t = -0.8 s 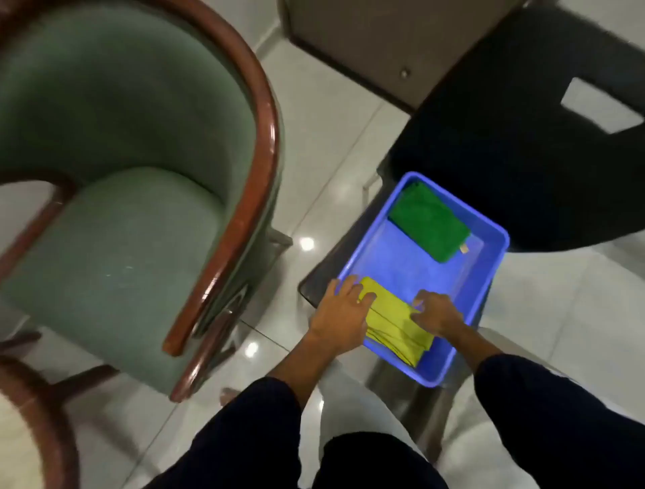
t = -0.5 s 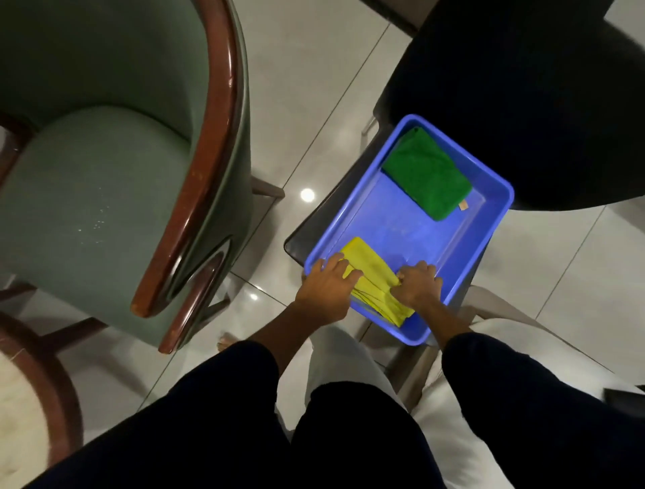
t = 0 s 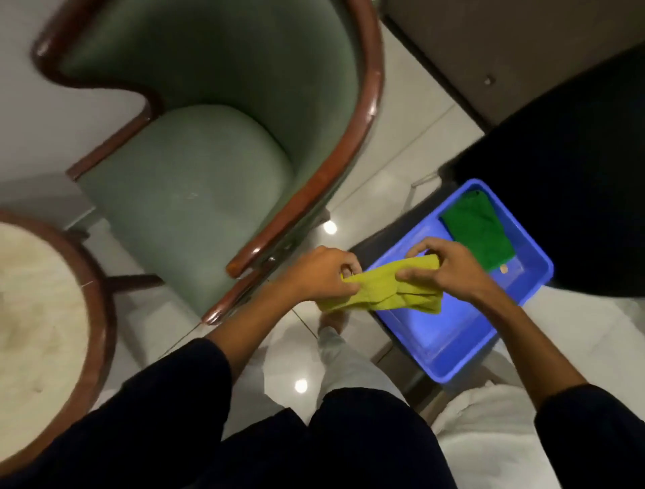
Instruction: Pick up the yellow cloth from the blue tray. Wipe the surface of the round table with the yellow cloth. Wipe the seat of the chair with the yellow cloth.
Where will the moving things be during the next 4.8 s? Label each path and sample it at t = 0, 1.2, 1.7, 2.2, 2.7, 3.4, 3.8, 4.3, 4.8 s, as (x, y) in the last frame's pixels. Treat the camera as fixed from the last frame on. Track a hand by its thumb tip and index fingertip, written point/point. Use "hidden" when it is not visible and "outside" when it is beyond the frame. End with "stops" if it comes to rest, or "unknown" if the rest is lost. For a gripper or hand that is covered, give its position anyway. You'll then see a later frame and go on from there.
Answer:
yellow cloth: (388, 286) (53, 254) (59, 324) (72, 334) (95, 328) (228, 207) (239, 152) (172, 247) (230, 152)
left hand: (358, 285)/(359, 276) outside outside outside (72, 331)/(68, 317) (122, 237)/(119, 230) (96, 240)/(85, 226) (90, 236)/(78, 224) (93, 237)/(85, 227)
right hand: (400, 276)/(409, 262) (25, 245)/(46, 217) (44, 343)/(25, 325) (53, 358)/(37, 337) (107, 346)/(126, 328) (206, 203)/(240, 196) (224, 153)/(240, 135) (167, 266)/(154, 245) (217, 154)/(227, 136)

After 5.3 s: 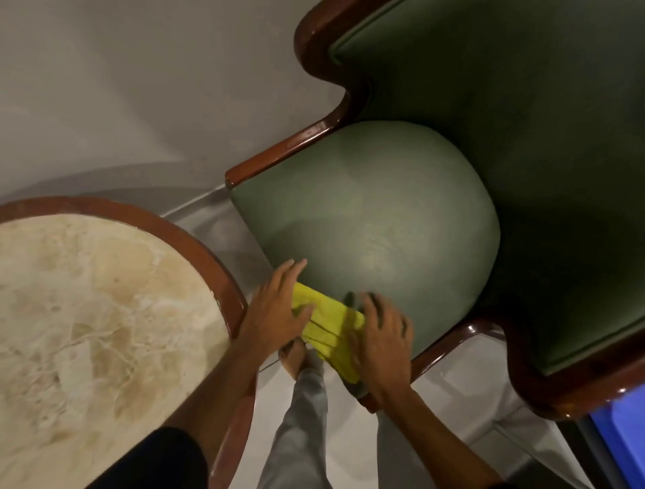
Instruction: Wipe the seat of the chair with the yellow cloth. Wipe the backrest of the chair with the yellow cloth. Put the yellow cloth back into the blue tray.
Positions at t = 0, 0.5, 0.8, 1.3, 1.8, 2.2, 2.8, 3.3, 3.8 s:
yellow cloth: (328, 328) (504, 273) outside outside outside outside outside outside outside
left hand: (313, 302)/(303, 262) (461, 266)/(429, 260) outside outside (476, 38)/outside (467, 43)/outside outside unknown
right hand: (347, 332)/(358, 300) (536, 259)/(577, 233) outside outside outside outside outside outside outside

